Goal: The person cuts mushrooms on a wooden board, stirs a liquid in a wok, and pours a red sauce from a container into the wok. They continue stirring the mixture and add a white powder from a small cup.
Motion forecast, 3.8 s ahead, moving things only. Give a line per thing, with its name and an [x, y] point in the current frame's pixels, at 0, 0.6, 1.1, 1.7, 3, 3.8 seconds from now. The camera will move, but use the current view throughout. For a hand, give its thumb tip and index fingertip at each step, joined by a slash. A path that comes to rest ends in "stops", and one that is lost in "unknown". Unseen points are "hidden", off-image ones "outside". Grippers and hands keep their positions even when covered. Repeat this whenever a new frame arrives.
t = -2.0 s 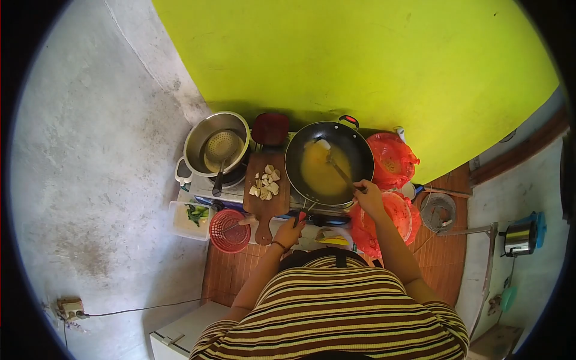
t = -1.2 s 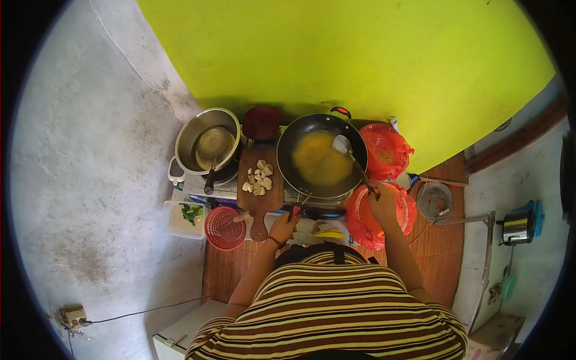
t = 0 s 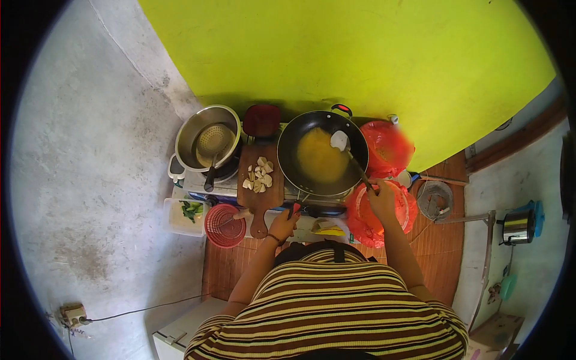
metal spatula with dark handle: [353, 160] [330, 169] [350, 169] [326, 178] [335, 162] [326, 161]
right hand: [369, 189]/[369, 183] [355, 197]/[353, 190] [369, 196]/[369, 189] [350, 202]/[348, 196] [356, 193]/[357, 184] [346, 185]/[345, 178]

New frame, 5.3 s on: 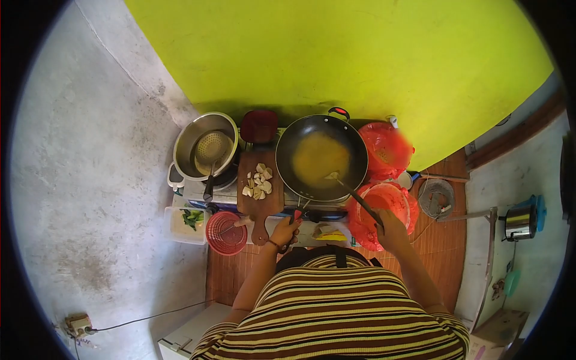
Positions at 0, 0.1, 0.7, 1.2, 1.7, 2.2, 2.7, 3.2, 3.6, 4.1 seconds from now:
metal spatula with dark handle: [353, 193] [350, 195] [333, 169] [328, 174] [351, 201] [350, 194] [332, 172] [329, 173] [341, 191] [355, 202]
right hand: [379, 223]/[377, 211] [377, 225]/[374, 213] [353, 200]/[351, 186] [347, 207]/[345, 193] [376, 231]/[372, 219] [373, 224]/[370, 212] [353, 201]/[349, 188] [347, 202]/[343, 189] [364, 223]/[361, 210] [381, 230]/[376, 217]

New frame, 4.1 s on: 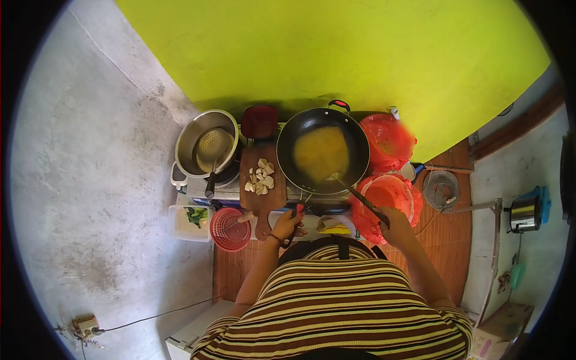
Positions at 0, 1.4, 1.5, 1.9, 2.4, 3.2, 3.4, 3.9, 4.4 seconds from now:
metal spatula with dark handle: [356, 194] [334, 178] [332, 182] [347, 164] [335, 180] [362, 161] [360, 169] [330, 187] [346, 162]
right hand: [384, 222]/[378, 210] [354, 196]/[350, 189] [353, 198]/[349, 192] [364, 193]/[362, 182] [357, 201]/[354, 192] [377, 190]/[374, 180] [378, 196]/[375, 188] [352, 201]/[346, 197] [362, 191]/[361, 180]

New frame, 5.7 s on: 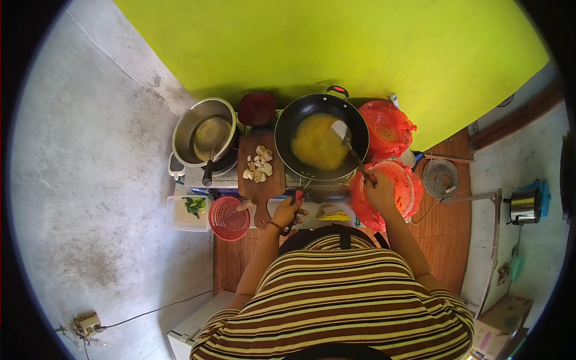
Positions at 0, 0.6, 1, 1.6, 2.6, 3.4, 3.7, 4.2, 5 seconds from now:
metal spatula with dark handle: [354, 154] [336, 157] [338, 161] [349, 143] [342, 145] [336, 152] [346, 157] [332, 158] [327, 166]
left hand: [301, 199]/[302, 201] [301, 201]/[302, 201] [302, 199]/[302, 201] [301, 200]/[302, 200] [301, 199]/[302, 200] [301, 200]/[303, 201] [303, 201]/[303, 202] [301, 206]/[293, 193] [303, 235]/[305, 231]
right hand: [369, 181]/[368, 172] [358, 185]/[356, 176] [356, 185]/[354, 176] [366, 171]/[365, 160] [362, 171]/[360, 162] [359, 182]/[357, 172] [369, 190]/[367, 177] [339, 201]/[338, 183] [273, 201]/[269, 191]

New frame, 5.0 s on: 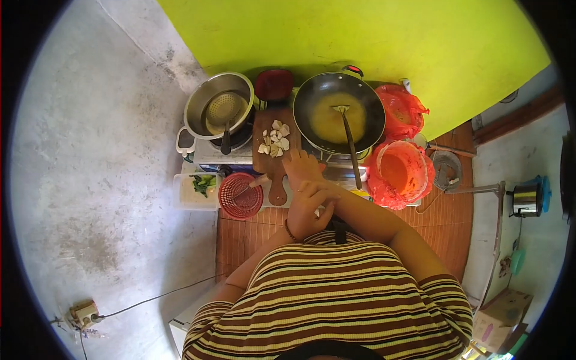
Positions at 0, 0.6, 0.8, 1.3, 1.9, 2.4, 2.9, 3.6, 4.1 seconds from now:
left hand: [333, 202]/[336, 197] [362, 222]/[368, 202] [371, 220]/[375, 197] [322, 174]/[319, 162] [310, 186]/[304, 171] [321, 186]/[317, 177] [317, 185]/[316, 185] [319, 185]/[316, 185] [321, 181]/[322, 188]
right hand: [294, 173]/[290, 162] [298, 173]/[294, 161] [300, 175]/[297, 163] [338, 171]/[336, 168] [323, 180]/[323, 178] [329, 181]/[330, 181] [328, 180]/[330, 178] stops

